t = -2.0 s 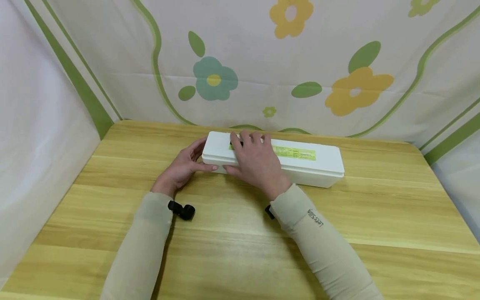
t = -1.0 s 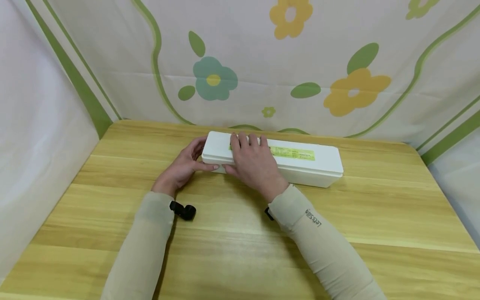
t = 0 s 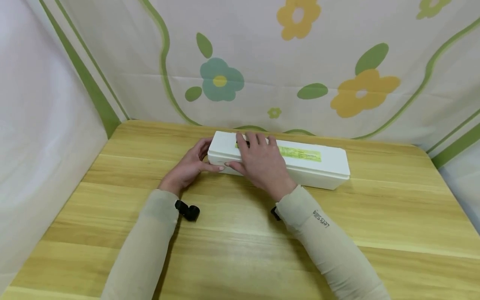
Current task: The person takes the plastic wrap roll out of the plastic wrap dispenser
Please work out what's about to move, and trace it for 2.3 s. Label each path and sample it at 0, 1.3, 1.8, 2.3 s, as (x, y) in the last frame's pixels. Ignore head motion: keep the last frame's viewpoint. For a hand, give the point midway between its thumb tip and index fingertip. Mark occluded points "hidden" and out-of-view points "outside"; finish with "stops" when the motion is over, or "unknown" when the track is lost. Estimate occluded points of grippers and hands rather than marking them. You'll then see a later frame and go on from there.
right hand: (233, 149) (237, 148) (262, 154) (298, 161)

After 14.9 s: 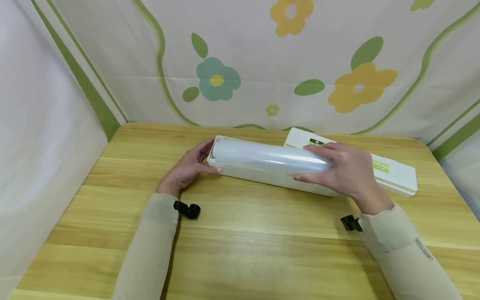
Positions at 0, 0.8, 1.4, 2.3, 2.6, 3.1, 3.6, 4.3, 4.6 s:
plastic wrap roll: (281, 158) (287, 160) (303, 176) (322, 196) (331, 200) (342, 207) (344, 206) stops
right hand: (302, 165) (315, 166) (338, 184) (356, 207) (364, 213) (374, 221) (378, 219) (380, 215) (377, 214)

